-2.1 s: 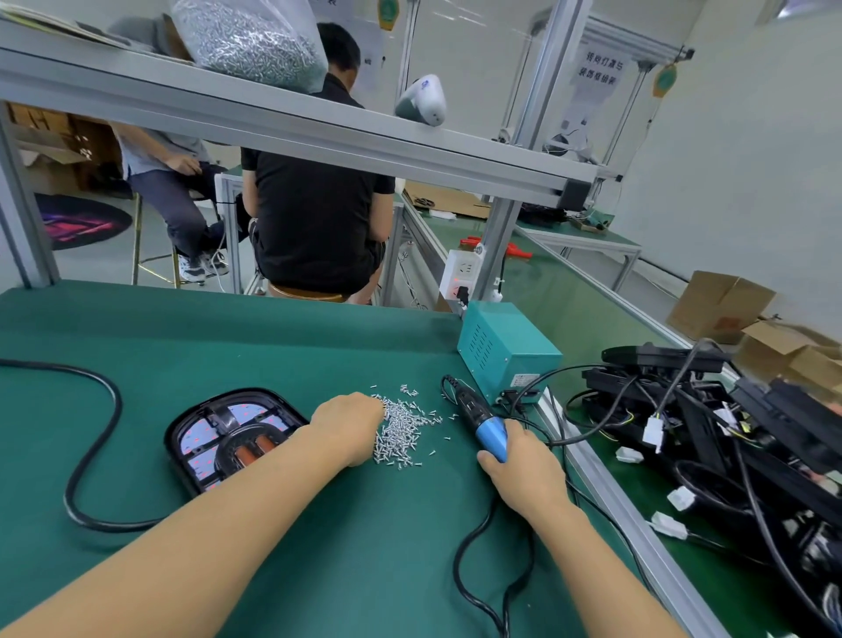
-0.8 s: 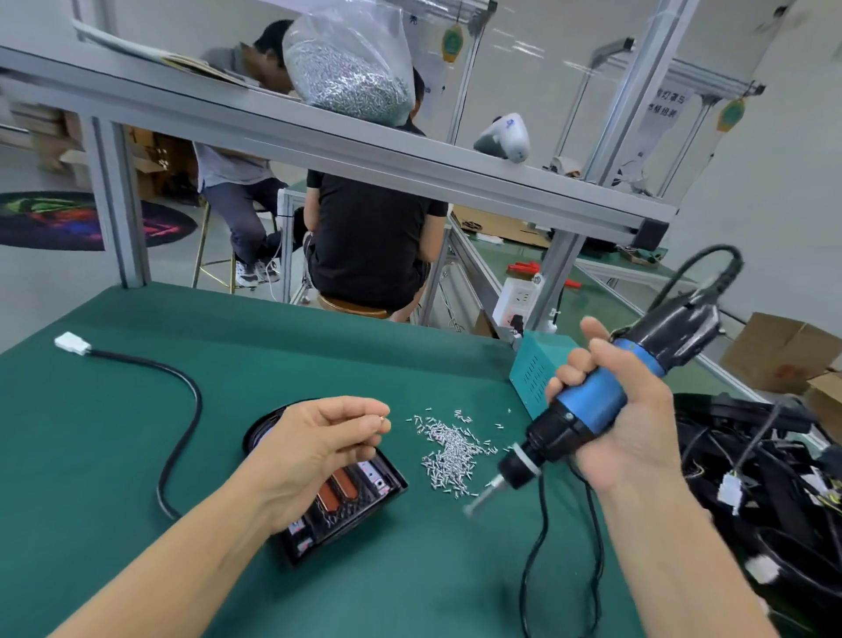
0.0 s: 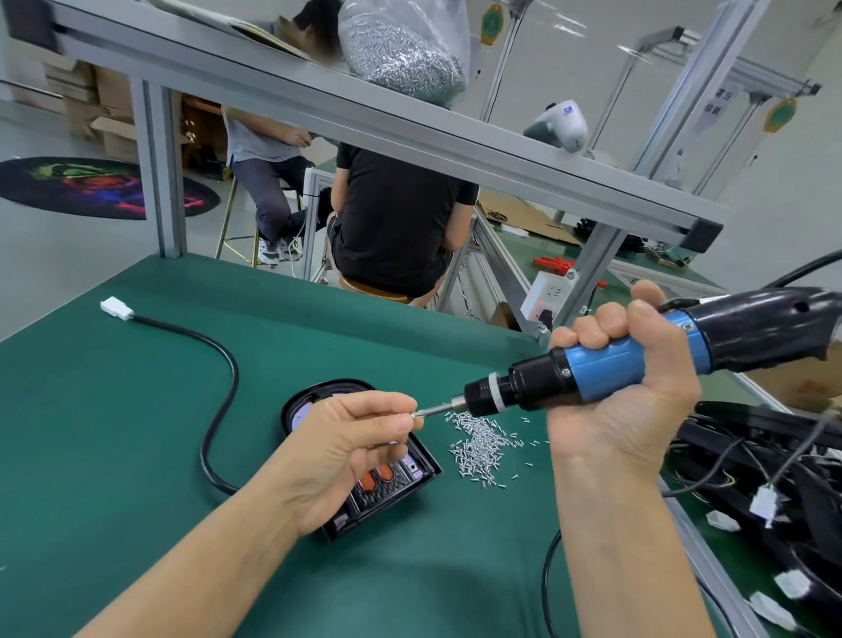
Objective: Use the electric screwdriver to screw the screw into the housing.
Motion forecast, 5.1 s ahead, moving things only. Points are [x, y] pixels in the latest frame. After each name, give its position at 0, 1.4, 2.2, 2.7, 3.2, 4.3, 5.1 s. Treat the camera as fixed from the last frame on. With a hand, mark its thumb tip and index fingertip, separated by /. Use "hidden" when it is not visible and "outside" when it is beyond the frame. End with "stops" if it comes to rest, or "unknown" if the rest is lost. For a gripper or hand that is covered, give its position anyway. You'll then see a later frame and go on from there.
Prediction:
blue and black electric screwdriver: [631, 359] [628, 368] [621, 375] [572, 387] [502, 355] [465, 337] [433, 332]
black lamp housing with orange strips and cable: [368, 471] [368, 471] [368, 471] [362, 454] [369, 463] stops
small silver screw: [414, 416] [422, 419] [418, 412] [416, 439] [382, 405] [357, 405] [347, 412]
left hand: [410, 434]/[420, 417] [416, 435]/[426, 422] [409, 419]/[415, 400] [365, 415]/[292, 376] [339, 379]/[332, 394] [353, 388]/[346, 395] [338, 396]/[335, 407]
right hand: [617, 308]/[635, 291] [613, 319]/[629, 299] [605, 330]/[627, 307] [547, 352]/[573, 330] [476, 320]/[502, 305] [439, 308]/[454, 286] [399, 314]/[407, 312]

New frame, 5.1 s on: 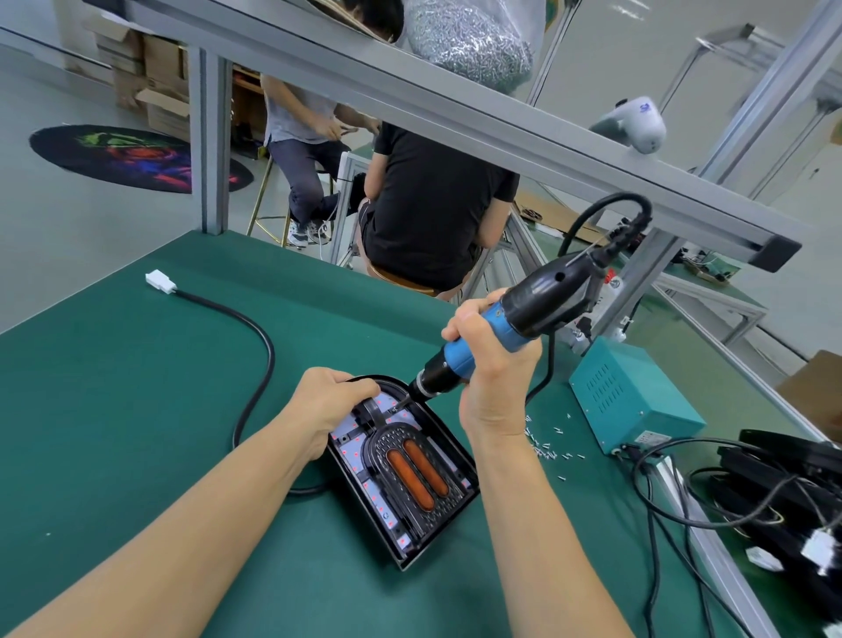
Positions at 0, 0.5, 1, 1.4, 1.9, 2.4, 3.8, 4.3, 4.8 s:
blue and black electric screwdriver: [489, 337] [489, 332] [490, 338] [486, 339] [671, 426] [778, 560] [809, 597] [780, 544] [717, 477]
black lamp housing with orange strips and cable: [403, 466] [403, 464] [408, 464] [408, 472] [403, 469] [384, 454] stops
small silver screw: hidden hidden hidden hidden hidden hidden hidden [458, 458] [435, 457]
left hand: [374, 390]/[369, 400] [375, 392]/[376, 401] [378, 389]/[373, 405] [384, 393]/[384, 409] [367, 390]/[364, 405] [445, 371]/[447, 368] [523, 433]/[532, 440] [449, 461]/[454, 454] [431, 471]/[441, 462]
right hand: [453, 315]/[466, 314] [439, 330]/[466, 326] [439, 327]/[457, 312] [432, 336]/[451, 313] [646, 375]/[687, 366] [758, 503]/[819, 507] [783, 536]/[841, 534] [774, 493]/[832, 488] [717, 422]/[753, 406]

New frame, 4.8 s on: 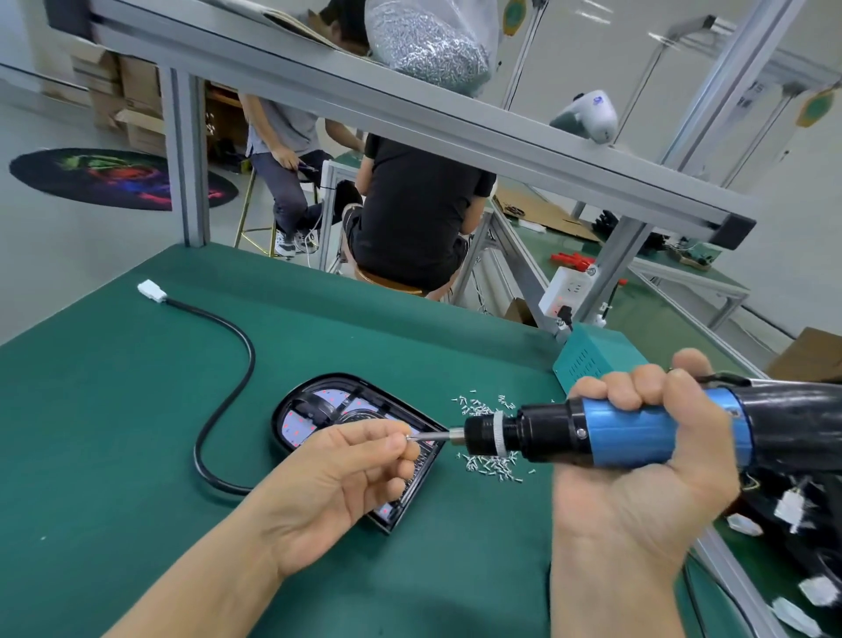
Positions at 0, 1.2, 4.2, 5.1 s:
blue and black electric screwdriver: [658, 430] [642, 411] [693, 492] [688, 506]
small silver screw: [410, 438] [417, 418] hidden hidden
left hand: [406, 451]/[417, 442] [410, 427]/[423, 423] [465, 431]/[489, 441] [404, 469]/[415, 464]
right hand: [656, 381]/[686, 363] [627, 367]/[658, 348] [649, 435]/[679, 427] [709, 467]/[727, 455]

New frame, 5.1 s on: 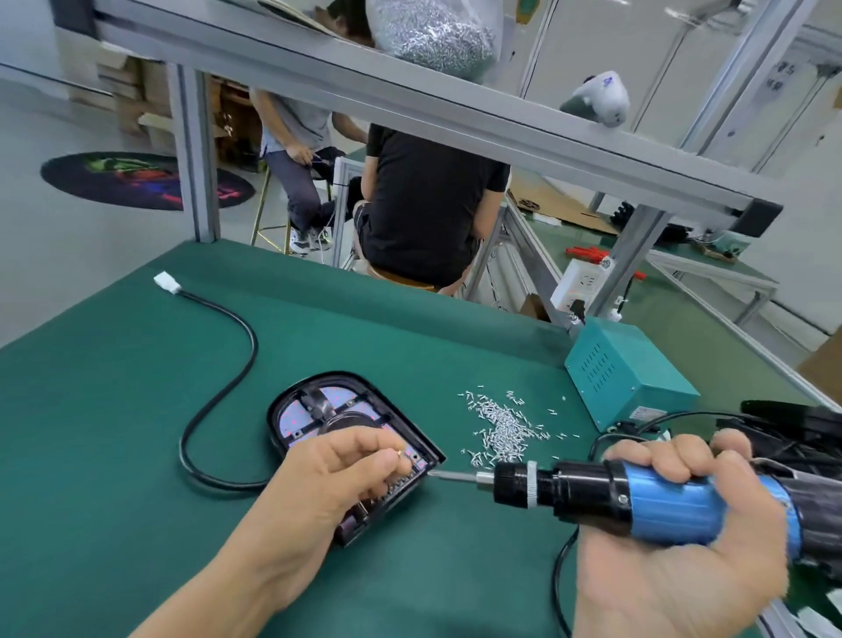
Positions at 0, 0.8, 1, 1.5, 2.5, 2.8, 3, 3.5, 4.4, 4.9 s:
blue and black electric screwdriver: [697, 508] [698, 562] [712, 571] [724, 526] [669, 502] [650, 480] [646, 468] [589, 441] [553, 431] [534, 422]
black lamp housing with orange strips and cable: [350, 434] [350, 434] [350, 434] [350, 434] [350, 434] [350, 434] [350, 434] [389, 440] stops
small silver screw: [401, 453] [384, 452] [399, 485] [417, 497] [398, 482] [394, 474] [417, 484] [407, 496] [403, 499] hidden
left hand: [398, 463]/[411, 459] [382, 455]/[390, 458] [395, 493]/[405, 493] [414, 523]/[429, 503] [396, 498]/[411, 474] [387, 471]/[386, 449] [332, 440]/[301, 448] [362, 413]/[288, 382] [369, 409]/[325, 392] [381, 412]/[347, 382]
right hand: [721, 466]/[741, 454] [717, 515]/[743, 510] [726, 524]/[753, 519] [737, 471]/[767, 459] [682, 453]/[701, 440] [649, 428]/[677, 420] [639, 420]/[670, 404] [555, 404]/[588, 383] [516, 399]/[545, 375] [480, 406]/[504, 368]

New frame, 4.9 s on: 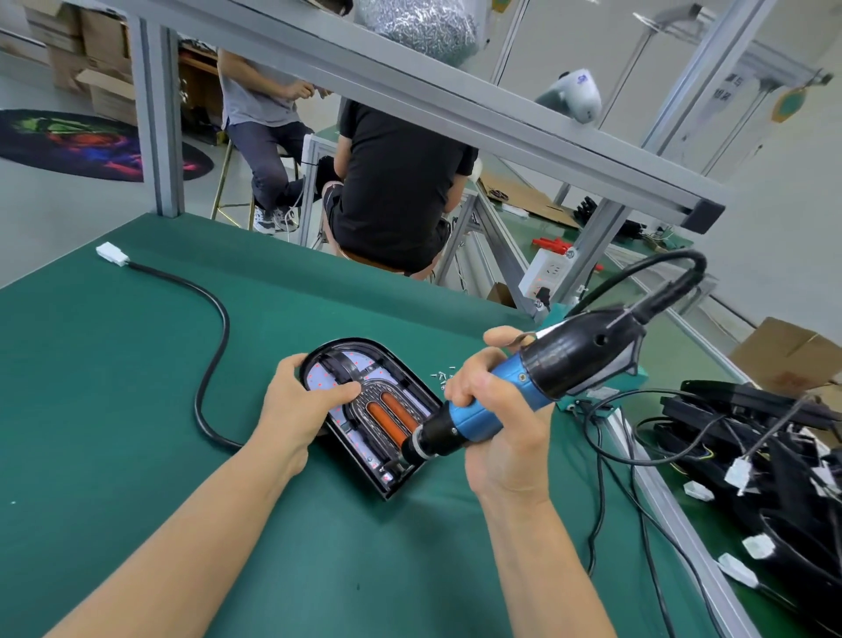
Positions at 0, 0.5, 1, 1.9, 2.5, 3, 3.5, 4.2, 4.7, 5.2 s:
blue and black electric screwdriver: [510, 391] [500, 384] [515, 392] [490, 383] [496, 381] [480, 386] [599, 421] [676, 565] hidden hidden
left hand: [360, 390]/[325, 361] [359, 393]/[339, 380] [360, 389]/[337, 378] [357, 391]/[338, 379] [357, 390]/[337, 378] [357, 392]/[337, 380] [344, 393]/[296, 371] [466, 370]/[475, 375] unknown
right hand: [462, 377]/[485, 342] [444, 373]/[469, 341] [464, 375]/[493, 366] [438, 370]/[465, 334] [436, 376]/[464, 340] [426, 386]/[448, 363] [563, 382]/[611, 358] [660, 514]/[702, 506] unknown

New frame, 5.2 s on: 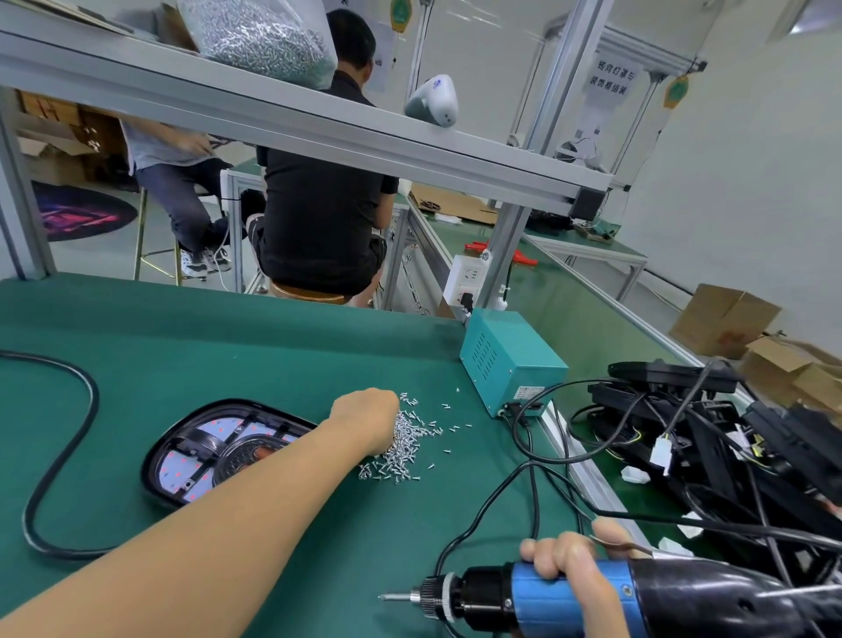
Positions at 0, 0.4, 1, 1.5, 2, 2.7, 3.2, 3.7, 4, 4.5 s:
blue and black electric screwdriver: hidden hidden hidden [543, 470] [454, 432] [421, 439] [378, 415] [322, 380] [261, 395] [248, 391]
black lamp housing with orange strips and cable: [234, 458] [234, 458] [234, 458] [234, 458] [234, 458] [234, 458] [234, 458] [234, 458] [217, 486] [216, 489]
small silver screw: hidden hidden hidden [255, 454] [193, 484] [166, 490] [157, 458] [150, 457] [123, 491] [121, 496]

